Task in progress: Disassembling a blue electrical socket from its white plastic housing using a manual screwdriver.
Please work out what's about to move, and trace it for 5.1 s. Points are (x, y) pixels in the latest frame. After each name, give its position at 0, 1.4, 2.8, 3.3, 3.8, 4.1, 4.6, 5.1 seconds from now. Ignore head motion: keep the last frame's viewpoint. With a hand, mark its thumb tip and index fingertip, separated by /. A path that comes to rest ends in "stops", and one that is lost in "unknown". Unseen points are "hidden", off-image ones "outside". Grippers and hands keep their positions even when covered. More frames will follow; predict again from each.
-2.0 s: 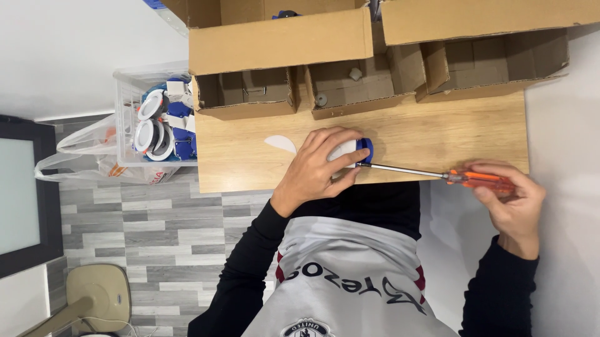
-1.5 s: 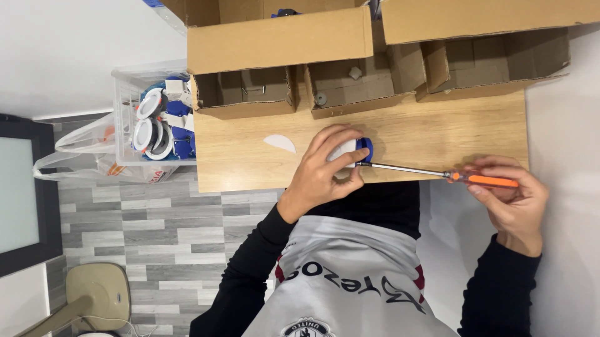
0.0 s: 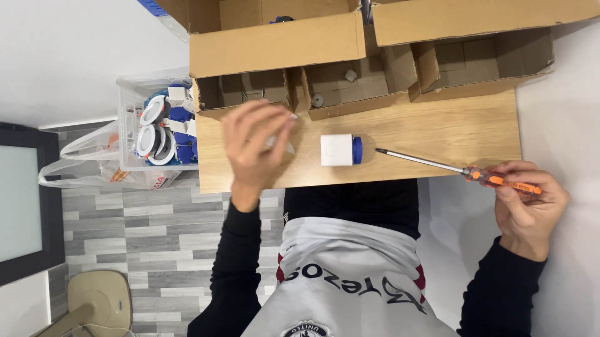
orange-handled screwdriver: (459, 170) (449, 173) (437, 174) stops
left hand: (292, 121)/(287, 117) (360, 166)/(351, 155) (356, 162)/(358, 155) stops
right hand: (501, 187)/(509, 180) (498, 181)/(509, 172) (467, 190)/(479, 176) (470, 177)/(471, 169) (472, 170)/(465, 170) (465, 187)/(474, 172) (468, 180)/(473, 169) (474, 171)/(469, 174)

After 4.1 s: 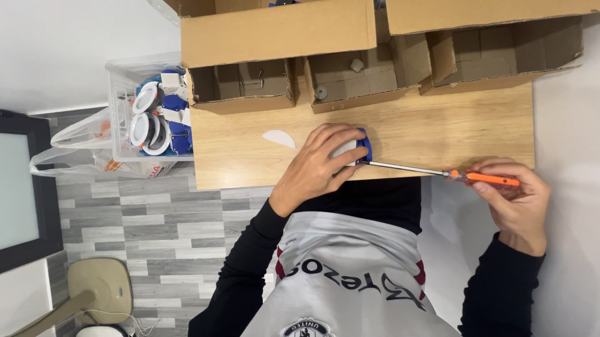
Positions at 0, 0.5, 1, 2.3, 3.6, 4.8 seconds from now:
orange-handled screwdriver: (443, 173) (443, 174) (442, 174) (442, 175) (449, 172) (457, 153)
small metal screw: (361, 162) (361, 162) (362, 162) (360, 162) (360, 161) (241, 86)
left hand: (363, 162)/(365, 152) (363, 162)/(364, 152) (361, 162)/(364, 152) (359, 161)/(363, 153) (361, 160)/(362, 156) (239, 84)/(236, 89)
right hand: (474, 187)/(485, 172) (478, 179)/(484, 168) (485, 170)/(479, 173) (489, 169)/(479, 172) (482, 188)/(496, 180) (488, 168)/(503, 166)

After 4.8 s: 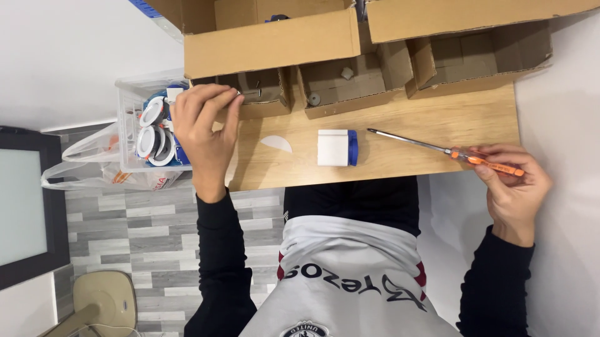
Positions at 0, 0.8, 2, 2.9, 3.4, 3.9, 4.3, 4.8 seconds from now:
orange-handled screwdriver: (445, 151) (424, 147) (413, 138) (417, 135) (417, 135) (417, 135) (406, 130) (442, 63)
blue electrical socket: (352, 148) (354, 151) (351, 157) (376, 182) (342, 151) (313, 148) (285, 144) (124, 23)
white plastic housing: (333, 148) (338, 153) (339, 159) (349, 154) stops
black rubber gasket: hidden hidden hidden hidden (460, 164) (473, 38) stops
left hand: (237, 91)/(234, 95) (360, 178)/(358, 130) (362, 176)/(361, 146) (382, 217)/(380, 170) (357, 178)/(336, 140) (284, 171)/(310, 127) (222, 154)/(280, 122) (59, 28)/outside
right hand: (476, 164)/(490, 162) (443, 157)/(450, 147) (430, 150)/(434, 140) (388, 166)/(388, 159) (442, 146)/(445, 144) (498, 76)/(504, 69) (388, 132)/(389, 123) (437, 74)/(430, 59)

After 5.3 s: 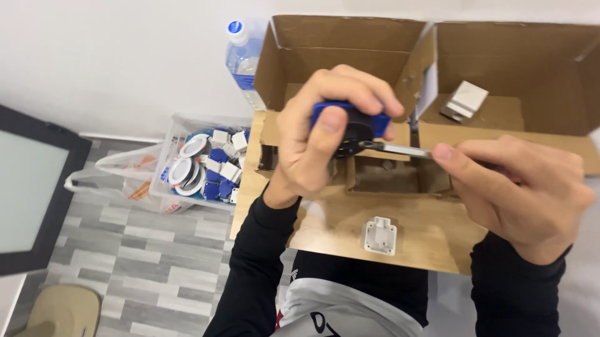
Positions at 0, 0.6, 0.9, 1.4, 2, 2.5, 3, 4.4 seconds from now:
orange-handled screwdriver: (464, 159) (482, 152) (477, 156) (486, 163) (492, 156) (474, 163) (479, 162) (517, 136)
blue electrical socket: (349, 125) (365, 126) (366, 134) (355, 125) (370, 120) (357, 134) (358, 123) (385, 105)
left hand: (338, 114)/(373, 108) (374, 99)/(399, 110) (375, 118)/(394, 122) (356, 106)/(380, 108) (371, 91)/(395, 102) (362, 129)/(382, 116) (354, 98)/(382, 104) (404, 135)/(395, 74)
right hand: (456, 144)/(436, 152) (511, 136)/(453, 146) (491, 137)/(437, 146) (475, 137)/(439, 148) (497, 133)/(434, 142) (475, 143)/(421, 146) (486, 137)/(426, 145) (502, 119)/(503, 108)

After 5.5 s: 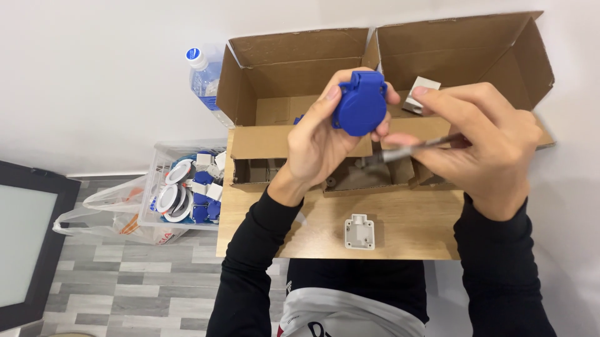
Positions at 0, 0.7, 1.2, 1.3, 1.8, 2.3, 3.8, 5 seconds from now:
orange-handled screwdriver: (448, 139) (431, 157) (445, 169) (456, 168) (492, 149) (432, 179) (452, 179) (504, 168)
blue electrical socket: (360, 105) (367, 137) (371, 145) (372, 144) (378, 140) (371, 149) (369, 144) (274, 84)
left hand: (338, 90)/(375, 80) (354, 106)/(394, 98) (349, 102)/(388, 119) (349, 105)/(386, 125) (356, 109)/(384, 135) (352, 136)/(387, 120) (386, 161)/(385, 102) (275, 102)/(268, 58)
right hand: (379, 142)/(421, 94) (369, 139)/(395, 104) (388, 169)/(404, 115) (414, 165)/(405, 113) (447, 142)/(414, 119) (362, 159)/(397, 128) (407, 160)/(415, 106) (459, 133)/(479, 86)

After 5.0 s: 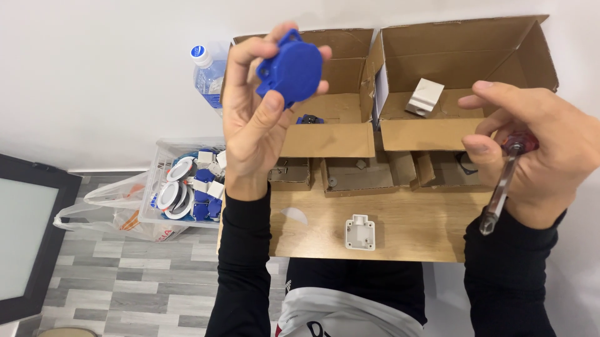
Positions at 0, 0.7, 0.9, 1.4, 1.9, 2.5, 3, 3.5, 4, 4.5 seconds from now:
orange-handled screwdriver: (508, 168) (503, 170) (503, 170) (428, 189) (369, 232) (387, 212) (429, 192) (444, 199) (447, 205) (451, 205)
blue electrical socket: hidden (219, 91) (222, 80) (218, 76) (262, 91) (281, 106) stops
white plastic housing: (360, 233) (360, 233) (360, 233) (360, 233) (357, 235) (356, 215) (394, 157) (391, 159) stops
left hand: (281, 97)/(274, 53) (171, 62)/(241, 74) (233, 89)/(236, 43) (222, 63)/(247, 41) (288, 105)/(272, 78) (296, 99)/(290, 76) (384, 165)/(406, 110) (369, 174)/(407, 107) (363, 182)/(402, 106) (364, 186)/(396, 107)
right hand: (464, 132)/(485, 86) (462, 134)/(472, 98) (465, 134)/(472, 99) (380, 180)/(394, 160) (356, 267)/(360, 232) (358, 242)/(343, 197) (387, 172)/(403, 125) (378, 180)/(411, 132) (381, 182)/(417, 141) (383, 184)/(424, 145)

